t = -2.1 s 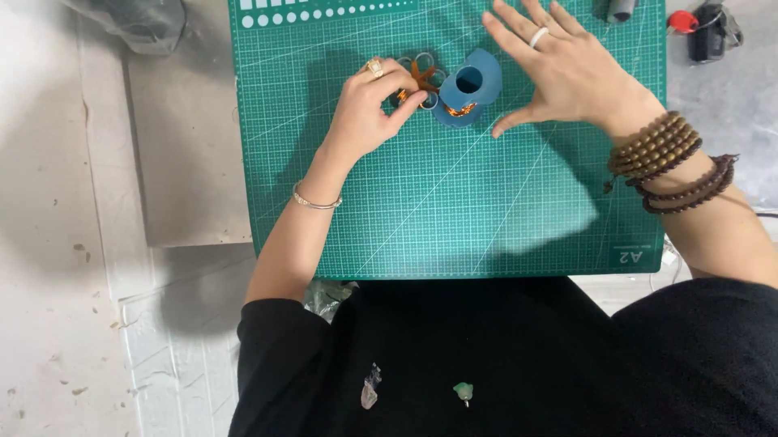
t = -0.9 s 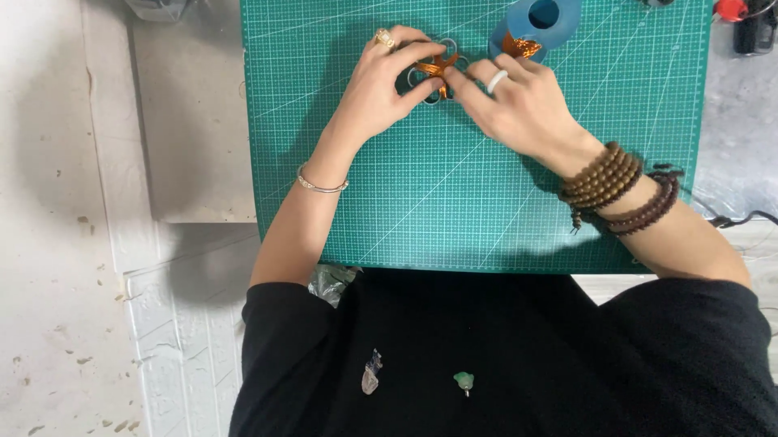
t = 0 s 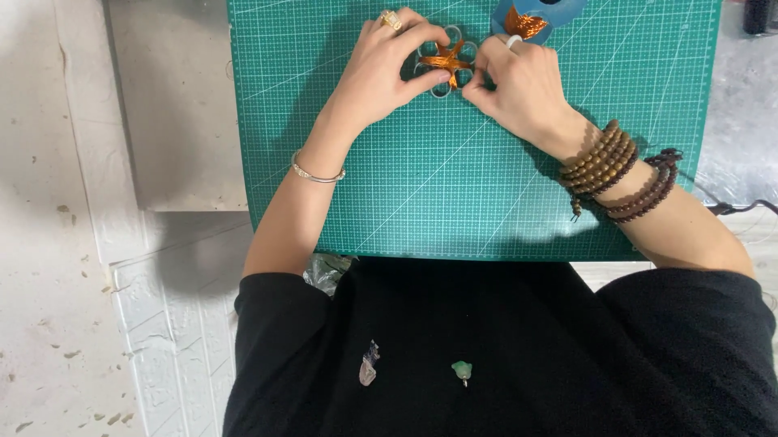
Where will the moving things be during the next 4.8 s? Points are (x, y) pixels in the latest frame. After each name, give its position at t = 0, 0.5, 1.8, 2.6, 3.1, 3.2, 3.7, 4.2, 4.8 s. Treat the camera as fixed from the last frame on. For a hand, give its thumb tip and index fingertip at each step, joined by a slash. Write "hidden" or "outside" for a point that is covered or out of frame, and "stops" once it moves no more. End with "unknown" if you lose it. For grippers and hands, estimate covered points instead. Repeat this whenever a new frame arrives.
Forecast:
flower-shaped cluster of gray rings wound with copper wire: (445, 61) (433, 56) (444, 68) (447, 69) (436, 62) (438, 60) (443, 60) (441, 64) (467, 38)
left hand: (450, 73)/(444, 45) (437, 67)/(432, 40) (459, 110)/(457, 38) (463, 115)/(444, 59) (451, 105)/(433, 53) (453, 106)/(439, 48) (458, 108)/(445, 45) (458, 108)/(438, 51) (484, 68)/(449, 33)
right hand: (480, 69)/(487, 71) (507, 69)/(513, 73) (469, 77)/(471, 75) (481, 75)/(494, 71) (503, 66)/(509, 64) (489, 65)/(496, 59) (473, 72)/(479, 72) (461, 93)/(469, 90) (481, 64)/(491, 68)

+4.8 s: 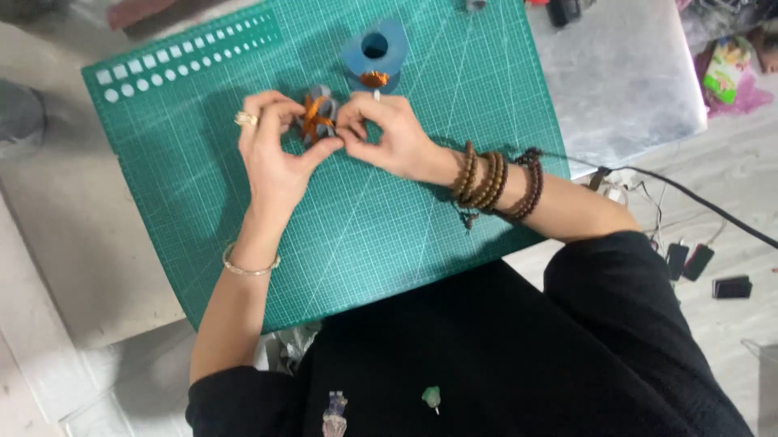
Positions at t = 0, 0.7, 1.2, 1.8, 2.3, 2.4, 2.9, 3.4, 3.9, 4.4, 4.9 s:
flower-shaped cluster of gray rings wound with copper wire: (316, 117) (329, 114) (325, 114) (326, 131) (311, 131) (315, 139) (323, 138) (298, 121) (304, 120) (297, 123) (296, 129)
blue spool with copper wire: (374, 59) (374, 59) (374, 59) (374, 59) (374, 59) (374, 59) (374, 59) (374, 59) (377, 70) (362, 79) (339, 125)
left hand: (341, 135)/(302, 116) (331, 137)/(322, 109) (325, 140)/(322, 113) (335, 148)/(329, 122) (301, 143)/(309, 115) (304, 148)/(308, 102) (318, 143)/(322, 101) (297, 126)/(287, 93) (292, 120)/(276, 96) (336, 149)/(287, 86) (359, 157)/(319, 103)
right hand: (337, 132)/(345, 133) (335, 133)/(344, 137) (336, 140)/(339, 142) (338, 155)/(344, 155) (338, 144)/(347, 143) (332, 142)/(340, 123) (333, 134)/(326, 114) (387, 57)/(393, 21) (373, 69)/(368, 23) (369, 70)/(371, 55) (341, 144)/(346, 99)

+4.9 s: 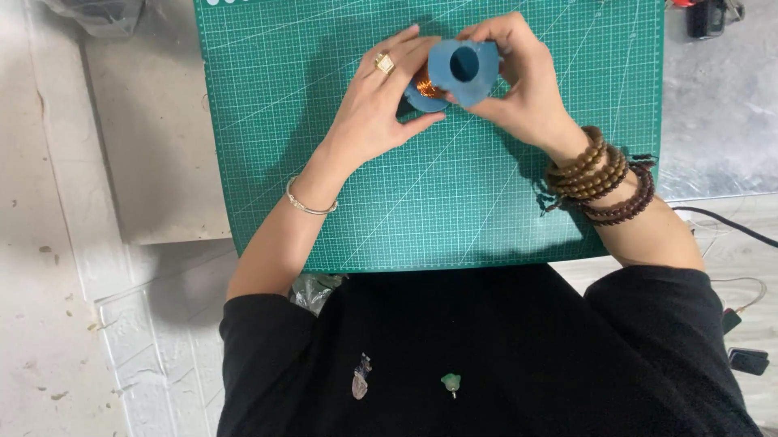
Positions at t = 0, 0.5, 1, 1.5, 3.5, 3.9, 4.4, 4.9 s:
flower-shaped cluster of gray rings wound with copper wire: (407, 68) (408, 75) (406, 63) (392, 56) (358, 40) stops
blue spool with copper wire: (451, 75) (457, 77) (488, 46) (490, 45) (462, 54) stops
copper coil rod with narrow tip: hidden hidden hidden hidden (465, 53) (485, 98) (496, 107) (494, 105)
left hand: (448, 118)/(435, 47) (425, 90)/(426, 52) (420, 101)/(406, 32) (401, 81)/(390, 31) (389, 76)/(367, 28) (432, 126)/(425, 85) (426, 113)/(428, 103) (427, 112)/(426, 107)
right hand: (445, 97)/(471, 47) (456, 105)/(469, 54) (482, 47)/(509, 3) (485, 51)/(508, 5) (472, 77)/(457, 59) (500, 96)/(479, 92) (505, 93)/(497, 115) (503, 88)/(510, 119)

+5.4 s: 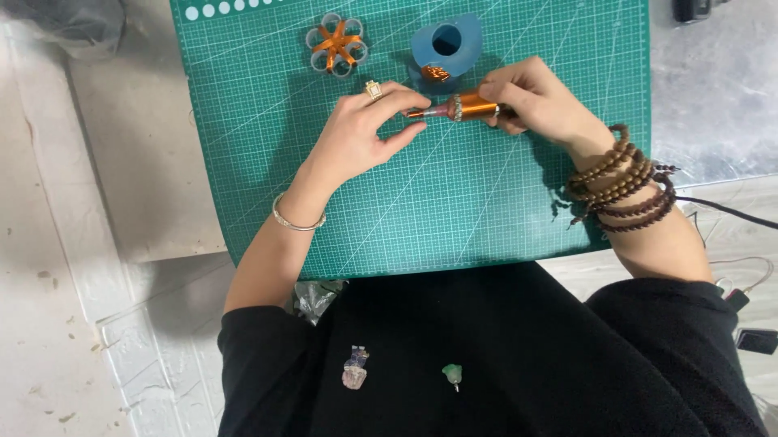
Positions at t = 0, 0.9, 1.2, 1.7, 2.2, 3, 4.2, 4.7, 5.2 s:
copper coil rod with narrow tip: (474, 106) (472, 105) (478, 102) (476, 106) (473, 110) (464, 109) stops
black cable: (727, 209) (727, 209) (727, 209) (727, 209) (727, 209) (733, 222) hidden (714, 87) (714, 126)
right hand: (477, 88)/(490, 121) (475, 87)/(489, 119) (475, 83)/(500, 119) (474, 85)/(497, 121) (474, 86)/(498, 124) (641, 159)/(629, 181) outside (640, 134)/(699, 84) outside

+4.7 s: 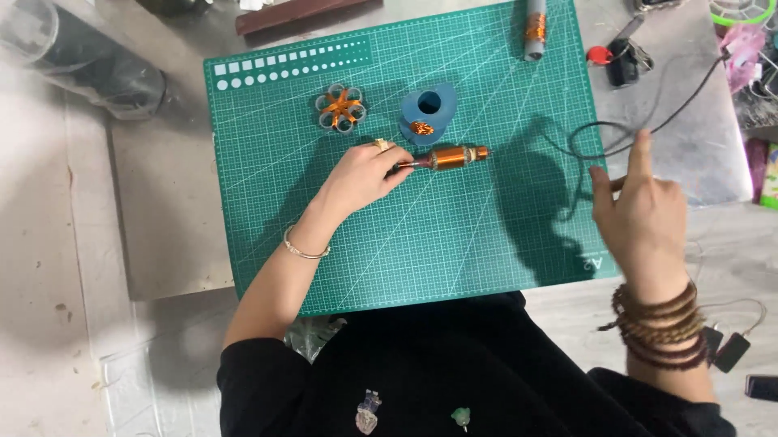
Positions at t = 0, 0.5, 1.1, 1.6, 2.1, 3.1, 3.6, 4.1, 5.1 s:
copper coil rod with narrow tip: (449, 158) (450, 157) (452, 153) (454, 154) (415, 163) (433, 160) (434, 173) (438, 163) (427, 169)
black cable: (650, 131) (641, 170) stops
right hand: (597, 168)/(636, 128) (602, 407)/(550, 403) outside/(664, 418) (584, 354)/(653, 413) (422, 167)/(436, 146) (422, 167)/(427, 154) (424, 175)/(427, 163) (425, 166)/(430, 156) (419, 171)/(432, 166)

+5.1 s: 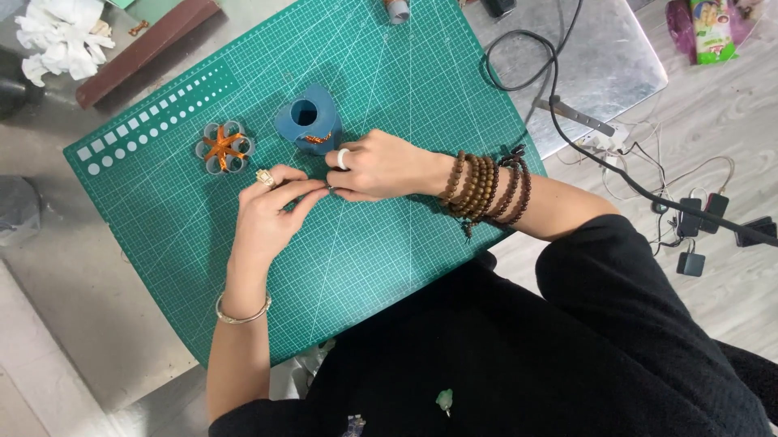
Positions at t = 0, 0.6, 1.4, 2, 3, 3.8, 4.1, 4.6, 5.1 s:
copper coil rod with narrow tip: (336, 186) (327, 166) (331, 180) (332, 172) (355, 173) (351, 172) (338, 190) (355, 166) (357, 167)
left hand: (325, 190)/(322, 185) (315, 188)/(324, 182) (324, 189)/(321, 190) (319, 203)/(312, 214) (304, 188)/(305, 169) (311, 189)/(311, 191) (300, 182)/(303, 187) (318, 204)/(311, 217) (292, 209)/(304, 221)
right hand: (330, 188)/(343, 178) (328, 171)/(338, 159) (326, 178)/(338, 168) (324, 171)/(342, 165) (330, 178)/(336, 169) (329, 175)/(340, 167) (330, 193)/(344, 181) (332, 166)/(342, 157) (333, 167)/(345, 161)

